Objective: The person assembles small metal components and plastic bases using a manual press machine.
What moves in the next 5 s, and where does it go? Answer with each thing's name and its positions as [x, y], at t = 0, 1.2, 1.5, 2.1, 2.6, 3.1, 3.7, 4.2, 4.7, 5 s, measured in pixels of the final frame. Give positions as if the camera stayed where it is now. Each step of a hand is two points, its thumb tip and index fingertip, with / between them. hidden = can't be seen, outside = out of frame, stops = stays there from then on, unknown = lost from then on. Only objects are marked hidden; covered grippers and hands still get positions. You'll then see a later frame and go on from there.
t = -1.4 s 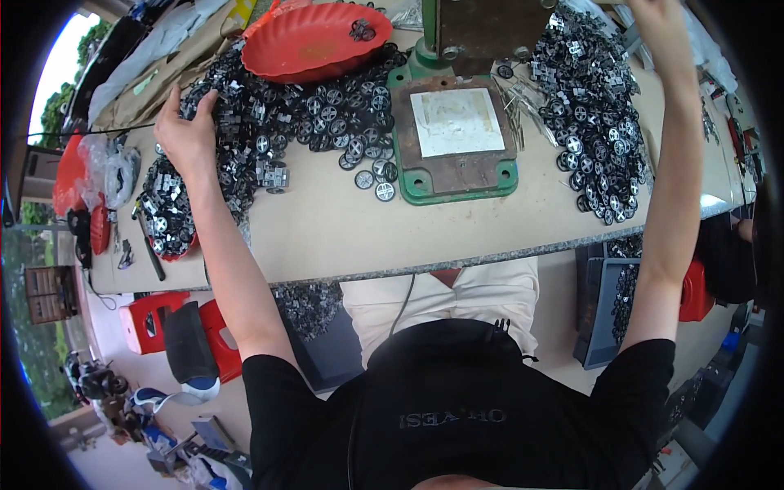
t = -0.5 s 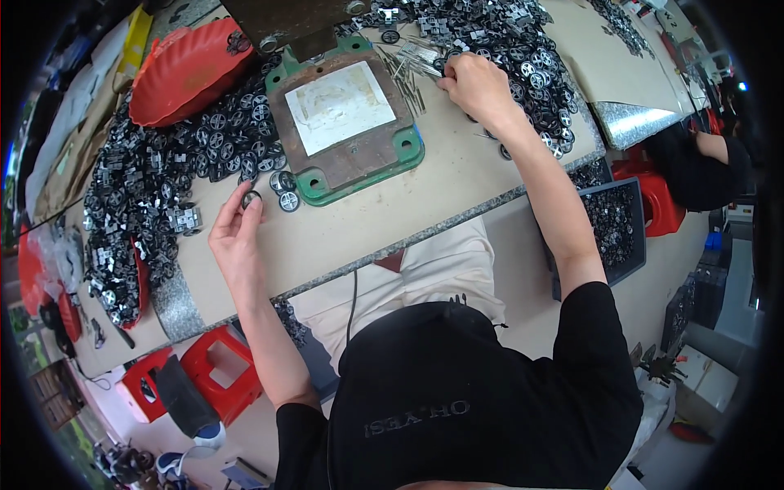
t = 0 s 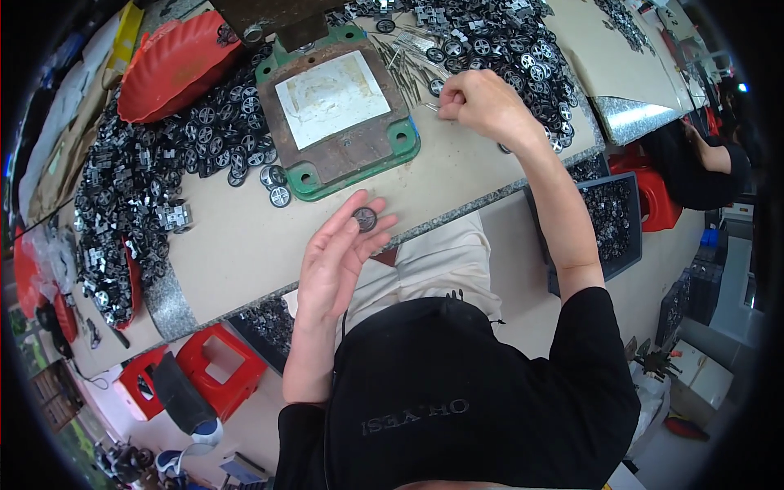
black and silver toy wheel: [364, 219] [388, 202] [388, 198] [386, 201] [385, 204] [384, 204] [389, 195] [381, 194] [394, 196] [383, 196]
thin metal axle: [432, 107] [390, 195] [391, 192] [402, 188] [401, 193] [400, 190] [410, 181] [403, 181] [410, 187] [413, 185]
small gray toy chassis: hidden hidden hidden hidden [459, 47] [435, 21] [432, 147] [427, 147] [409, 178] [400, 183]
left hand: [354, 223]/[361, 192] [372, 206]/[386, 178] [379, 206]/[382, 178] [374, 205]/[384, 180] [372, 209]/[384, 183] [372, 207]/[382, 181] [386, 204]/[382, 175] [388, 205]/[374, 177] [394, 207]/[381, 179] [382, 208]/[373, 177]
right hand: [452, 106]/[451, 98] [404, 189]/[391, 177] [407, 192]/[397, 181] [489, 111]/[487, 88] [459, 52]/[460, 38] [428, 34]/[436, 17] [437, 161]/[427, 151] [426, 167]/[418, 151] [417, 183]/[409, 168] [410, 201]/[402, 169]

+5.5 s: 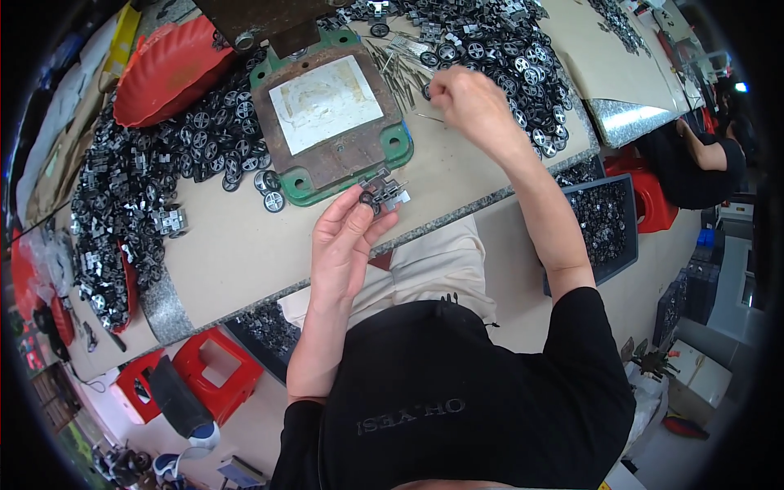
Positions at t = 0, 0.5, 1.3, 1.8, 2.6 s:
thin metal axle: [392, 194] [391, 189] [398, 178] stops
black and silver toy wheel: [429, 91] [427, 88] [414, 166] [411, 168] [405, 169]
left hand: [360, 209]/[362, 184] [363, 204]/[365, 179] [373, 202]/[366, 178] stops
right hand: [441, 98]/[442, 89] [432, 94]/[427, 74] [427, 171]/[402, 152] [420, 175]/[399, 155] [410, 182]/[394, 156]

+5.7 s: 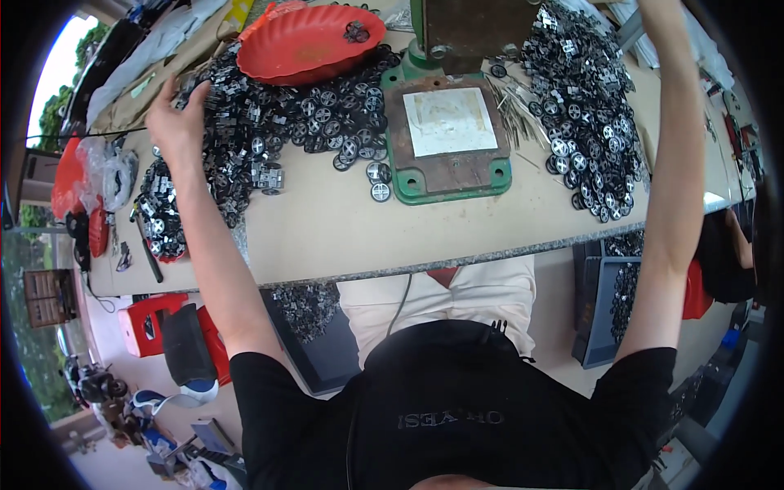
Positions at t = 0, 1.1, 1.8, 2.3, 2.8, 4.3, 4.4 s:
black and silver toy wheel: [381, 191] [425, 225] [469, 223] [472, 223] [474, 220] hidden hidden
thin metal axle: hidden hidden [479, 212] [481, 217] [487, 217] [504, 201] [501, 199]
left hand: [208, 78]/[186, 72] [417, 223]/[426, 200] [460, 225]/[471, 202] [464, 228]/[473, 202] [468, 222]/[479, 198] [480, 216]/[486, 196] [477, 214]/[482, 194]

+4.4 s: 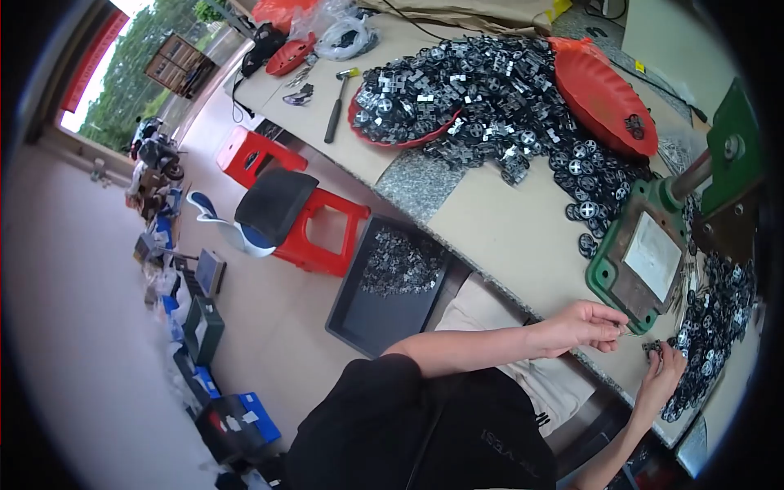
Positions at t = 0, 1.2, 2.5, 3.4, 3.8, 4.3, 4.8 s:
thin metal axle: [633, 334] [611, 337] [612, 344] [615, 338] [618, 348] stops
small gray toy chassis: [653, 349] [627, 347] [626, 364] [631, 340] [620, 340] stops
left hand: [615, 330]/[624, 320] [597, 334]/[610, 320] [601, 338]/[614, 323] [605, 336]/[617, 316] stops
right hand: [657, 354]/[662, 344] [616, 356]/[634, 347] [622, 374]/[636, 357] [620, 351]/[645, 333] [617, 351]/[638, 335] [660, 351]/[674, 339] [657, 351]/[671, 337]

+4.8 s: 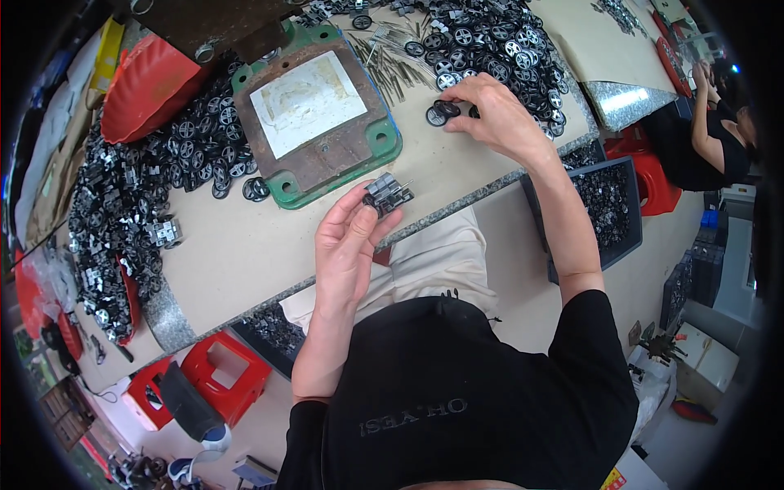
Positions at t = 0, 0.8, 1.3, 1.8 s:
thin metal axle: [394, 197] [411, 187] stops
black and silver toy wheel: [447, 109] [423, 177] stops
left hand: [367, 210]/[371, 182] [378, 211]/[373, 182] stops
right hand: [455, 122]/[450, 95] [429, 210]/[407, 168] [427, 214]/[407, 172] [404, 203]/[399, 186]

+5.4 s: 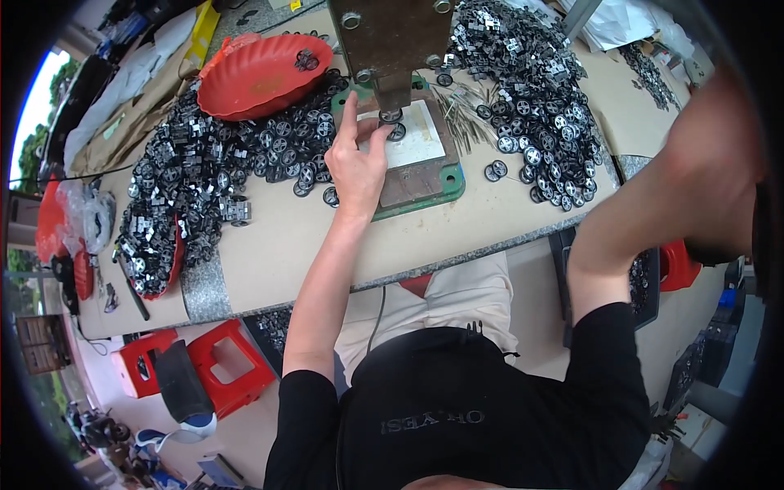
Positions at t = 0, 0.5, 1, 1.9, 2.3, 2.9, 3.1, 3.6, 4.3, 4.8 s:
black and silver toy wheel: [396, 132] [327, 125] hidden hidden hidden hidden hidden hidden hidden hidden
small gray toy chassis: [385, 124] [312, 111] [191, 129] hidden hidden hidden hidden hidden hidden hidden
black and silver toy wheel: [391, 115] [296, 107] hidden hidden hidden hidden hidden hidden hidden hidden
black and silver toy wheel: hidden hidden hidden [246, 191] [256, 180] [381, 189] [388, 185] [393, 183] [401, 184] [388, 188]
thin metal axle: hidden hidden hidden hidden [404, 106] [403, 111] [408, 144] [400, 171] [410, 175] [399, 175]
left hand: [384, 126]/[354, 95] [303, 117]/[283, 106] [183, 138]/[166, 135] [259, 196]/[242, 179] [266, 188]/[251, 173] [369, 194]/[371, 173] [375, 190]/[377, 169] [388, 190]/[385, 168] [406, 192]/[390, 169] [385, 193]/[378, 175]

